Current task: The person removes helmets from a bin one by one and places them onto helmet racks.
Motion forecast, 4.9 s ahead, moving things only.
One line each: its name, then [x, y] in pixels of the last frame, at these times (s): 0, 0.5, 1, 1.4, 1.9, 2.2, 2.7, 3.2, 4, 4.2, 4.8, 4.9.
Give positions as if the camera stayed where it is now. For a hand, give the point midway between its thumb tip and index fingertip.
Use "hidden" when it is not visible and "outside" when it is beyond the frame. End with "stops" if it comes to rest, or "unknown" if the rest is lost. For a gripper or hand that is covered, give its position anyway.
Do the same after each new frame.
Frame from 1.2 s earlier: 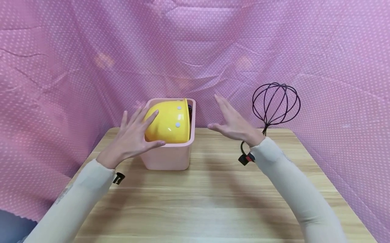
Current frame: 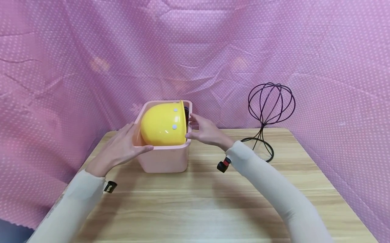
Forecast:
yellow hard hat: [164, 124] [164, 124] [163, 125] [162, 124] [161, 124] [161, 124] [162, 124] [162, 122] [166, 116] [168, 114] [174, 107] [176, 105]
right hand: [184, 125] [178, 129] [175, 129] [174, 126] [171, 127] [170, 129] [173, 123] [176, 120] [183, 113] [186, 111] [195, 105] [197, 105]

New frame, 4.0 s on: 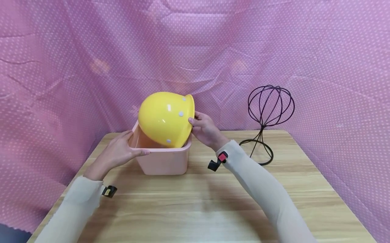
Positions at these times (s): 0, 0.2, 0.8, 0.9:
yellow hard hat: [166, 119] [168, 116] [175, 110] [177, 108]
right hand: [183, 115] [186, 113] [196, 108] [198, 107]

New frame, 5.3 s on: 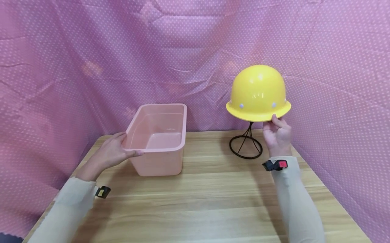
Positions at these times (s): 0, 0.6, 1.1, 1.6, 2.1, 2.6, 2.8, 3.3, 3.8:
right hand: [271, 109] [271, 114] [272, 115] [272, 116] [273, 116] [274, 117] [275, 117] [285, 117] [300, 109]

